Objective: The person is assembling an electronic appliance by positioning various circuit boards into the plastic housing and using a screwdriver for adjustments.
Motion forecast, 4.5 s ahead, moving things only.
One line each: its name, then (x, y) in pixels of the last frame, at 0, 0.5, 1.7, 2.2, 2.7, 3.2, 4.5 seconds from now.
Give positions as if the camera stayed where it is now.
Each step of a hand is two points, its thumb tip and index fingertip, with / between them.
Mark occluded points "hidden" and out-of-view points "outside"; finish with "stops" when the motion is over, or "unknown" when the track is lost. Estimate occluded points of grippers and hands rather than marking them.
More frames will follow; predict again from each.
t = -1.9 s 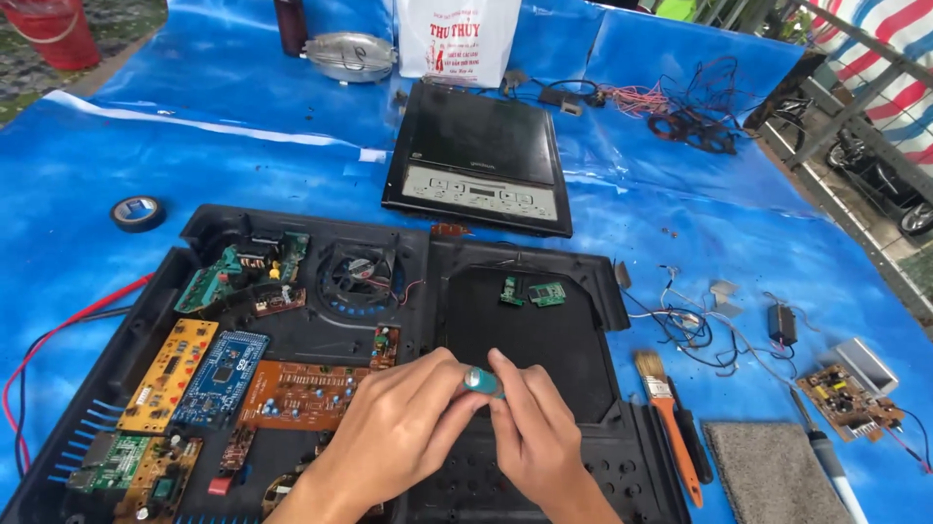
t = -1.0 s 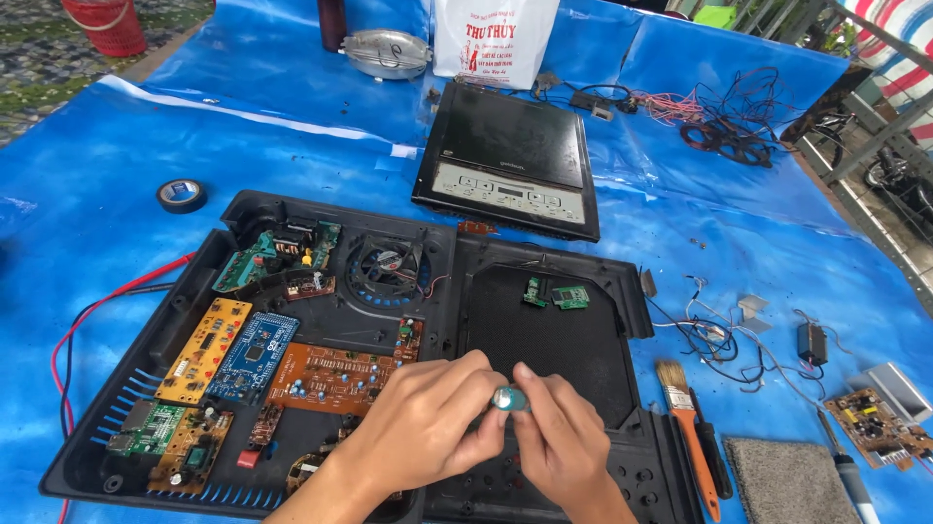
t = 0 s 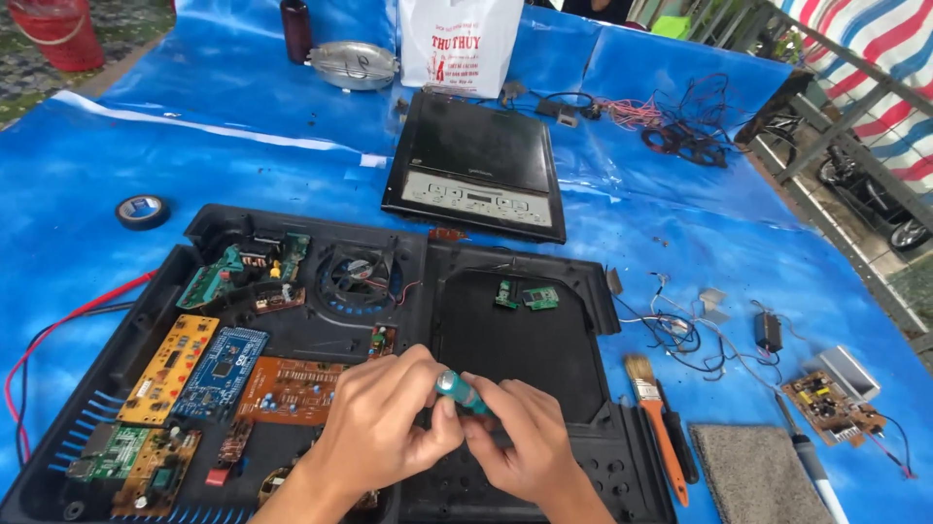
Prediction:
teal tester screwdriver: (462, 392) (461, 393) (451, 361) (447, 367) (446, 369) (430, 366) (433, 367)
left hand: (455, 396)/(442, 398) (453, 395)/(441, 397) (423, 374)/(429, 332) (419, 362)/(413, 343) (415, 358)/(407, 347) (382, 361)/(383, 351) (376, 355)/(378, 351)
right hand: (466, 416)/(466, 379) (472, 417)/(464, 381) (496, 369)/(487, 361) (493, 395)/(506, 386) (506, 386)/(505, 382) (545, 362)/(538, 376) (477, 410)/(486, 443)

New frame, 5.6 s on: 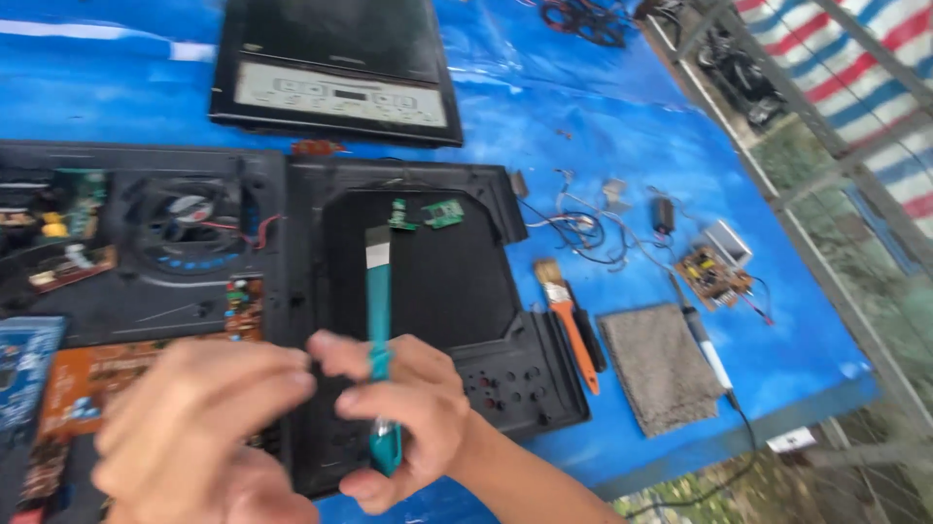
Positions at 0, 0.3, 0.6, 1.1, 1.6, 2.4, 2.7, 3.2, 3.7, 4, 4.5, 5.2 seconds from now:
teal tester screwdriver: (380, 349) (310, 371) (240, 391) (267, 359) (307, 363) (370, 357) (377, 347) (377, 344) (386, 337) (435, 321) (470, 242) (530, 242)
left hand: (264, 486)/(313, 372) (344, 487)/(370, 304) (270, 468)/(271, 289) outside/(14, 370) outside outside outside outside outside outside unknown
right hand: (356, 483)/(342, 394) (363, 444)/(335, 393) (300, 431)/(287, 370) (335, 373)/(323, 348) (329, 426)/(319, 363) (372, 425)/(352, 361) (378, 420)/(346, 359) (379, 412)/(353, 352) (387, 408)/(357, 352) (427, 390)/(420, 332) (470, 293)/(490, 277) (505, 230)/(503, 232)

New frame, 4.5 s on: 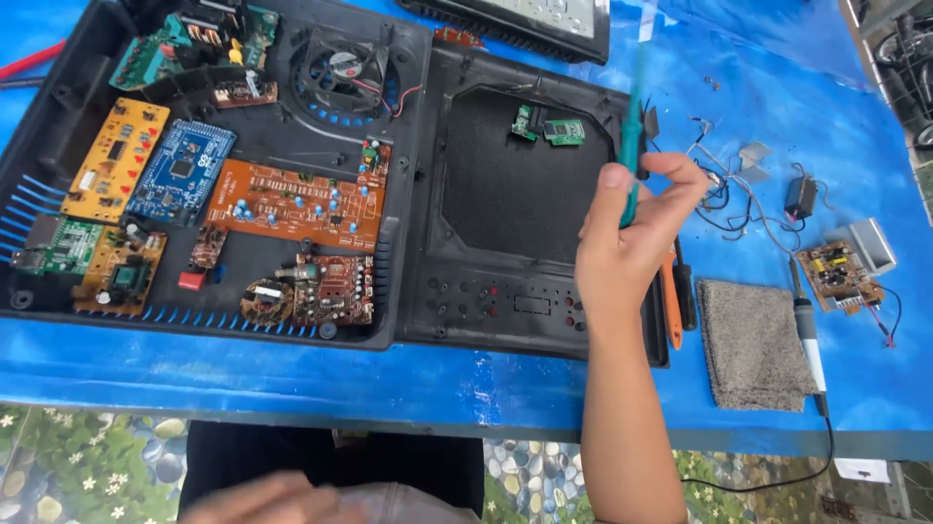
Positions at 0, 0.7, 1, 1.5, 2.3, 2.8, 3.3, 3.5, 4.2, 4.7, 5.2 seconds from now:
teal tester screwdriver: (634, 124) (681, 154) (561, 103) (507, 137) (571, 133) (568, 210) (628, 216) (608, 167) (534, 231) (527, 224) (495, 178)
green rectangular circuit module: (564, 131) (564, 131) (564, 131) (564, 131) (536, 129) (519, 189) (452, 134) (462, 121) (481, 152) (481, 160) (457, 127)
small green board with black connector: (528, 122) (528, 122) (522, 120) (483, 156) (470, 164) stops
right hand: (619, 176)/(638, 171) (662, 130)/(648, 142) (527, 121)/(552, 81) (467, 169)/(496, 145) (550, 132)/(557, 137) (523, 194)/(532, 173) (697, 212)/(644, 204) (620, 235)/(616, 183) (542, 285)/(549, 240) (535, 276)/(544, 233) (501, 203)/(503, 182)

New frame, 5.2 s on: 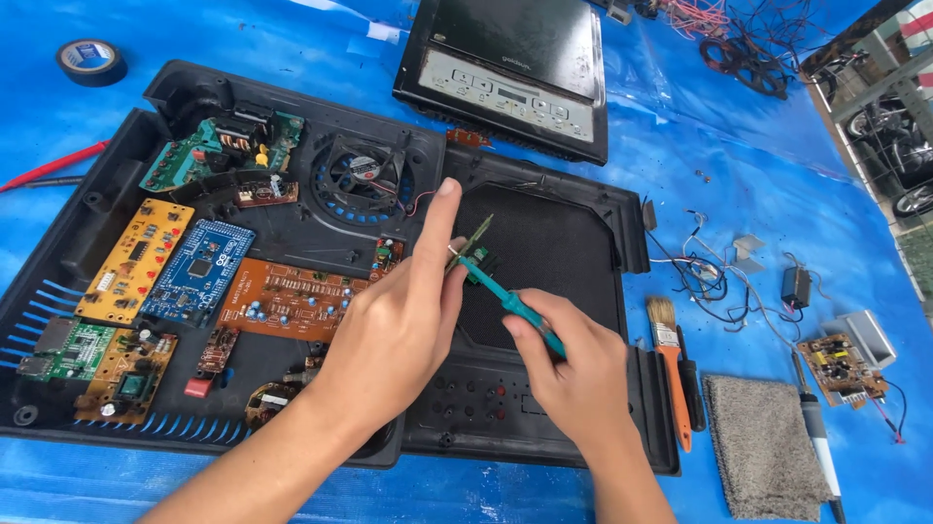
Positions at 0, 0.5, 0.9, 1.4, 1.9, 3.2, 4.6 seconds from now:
teal tester screwdriver: (509, 298) (650, 266) (522, 257) (475, 252) (475, 256) (501, 268) (510, 263)
green rectangular circuit module: (471, 242) (593, 414) outside outside hidden (484, 240) (541, 246)
left hand: (460, 279)/(449, 198) (495, 294)/(468, 204) (494, 293)/(468, 202) (610, 486)/(607, 446) outside (477, 257)/(486, 223) (491, 276)/(487, 209)
right hand: (514, 325)/(516, 301) (631, 294)/(595, 284) (549, 295)/(519, 283) (540, 295)/(514, 282) (543, 308)/(519, 283) (532, 294)/(506, 290) (530, 301)/(503, 290)

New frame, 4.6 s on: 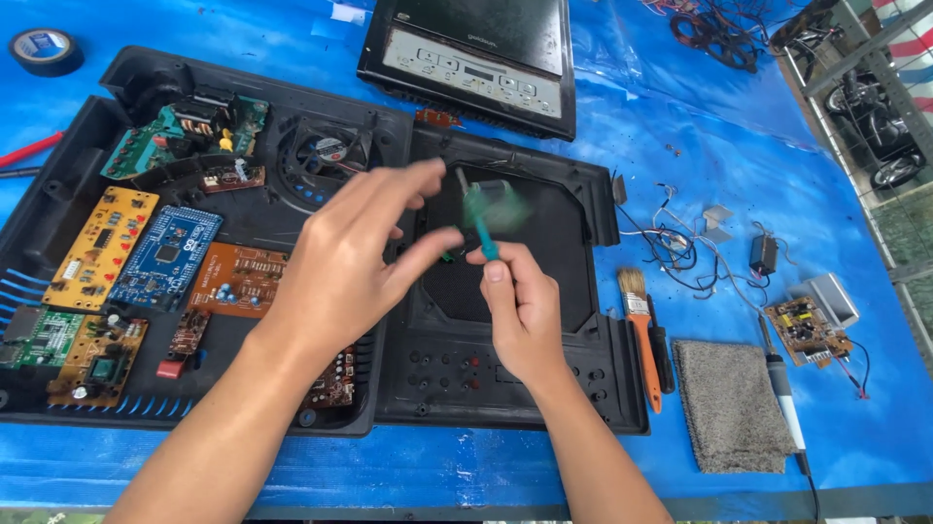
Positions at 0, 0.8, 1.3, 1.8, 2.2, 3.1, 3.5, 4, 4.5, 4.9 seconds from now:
teal tester screwdriver: (485, 240) (486, 244) (490, 272) (467, 253) stops
green rectangular circuit module: (496, 208) (369, 135) (305, 271) (402, 327) (386, 227) (276, 215) (283, 212) (277, 210) (285, 210) (285, 210)
left hand: (451, 241)/(441, 174) (355, 155)/(355, 137) (283, 275)/(290, 260) (270, 351)/(341, 322) (132, 429)/(120, 408) (106, 409)/(97, 377) (102, 409)/(92, 376) (91, 409)/(77, 374) (119, 408)/(94, 372) (120, 407)/(91, 371)
right hand: (493, 266)/(469, 259) (490, 267)/(483, 276) (473, 285)/(459, 271) (424, 322)/(424, 311) (392, 247)/(405, 225) (281, 210)/(286, 197) (283, 229)/(285, 200) (279, 225)/(283, 197) (444, 200)/(447, 196) (443, 251)/(445, 231)

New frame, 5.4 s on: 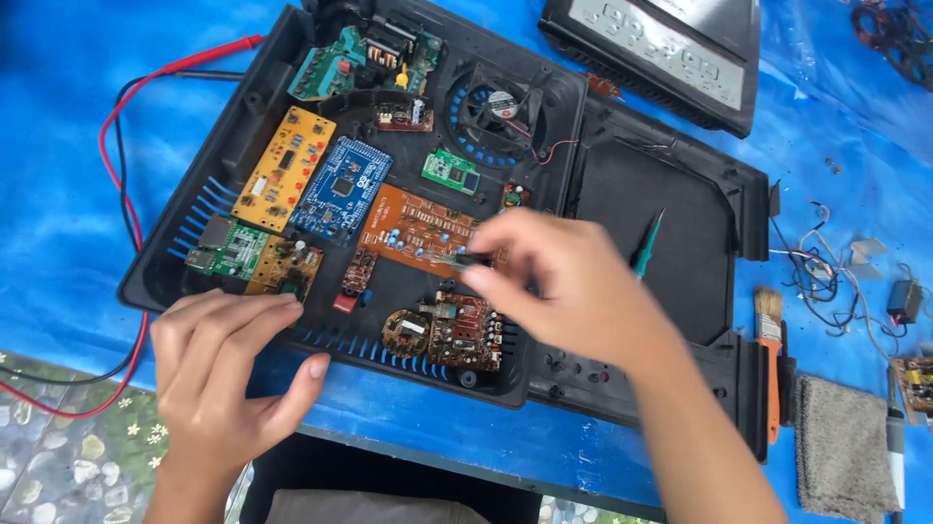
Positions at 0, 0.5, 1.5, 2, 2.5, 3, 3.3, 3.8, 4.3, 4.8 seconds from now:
small green board with black connector: (464, 262) (397, 287) (403, 267) (399, 272) (397, 292) (390, 295) (401, 295) (394, 301) stops
right hand: (476, 275)/(475, 259) (390, 271)/(386, 273) (409, 257)/(396, 248) (406, 275)/(398, 259) (426, 284)/(410, 288) (412, 281)/(411, 284) (419, 283)/(410, 281) (413, 269)/(396, 283) (393, 292)/(384, 279) (390, 284)/(380, 281)

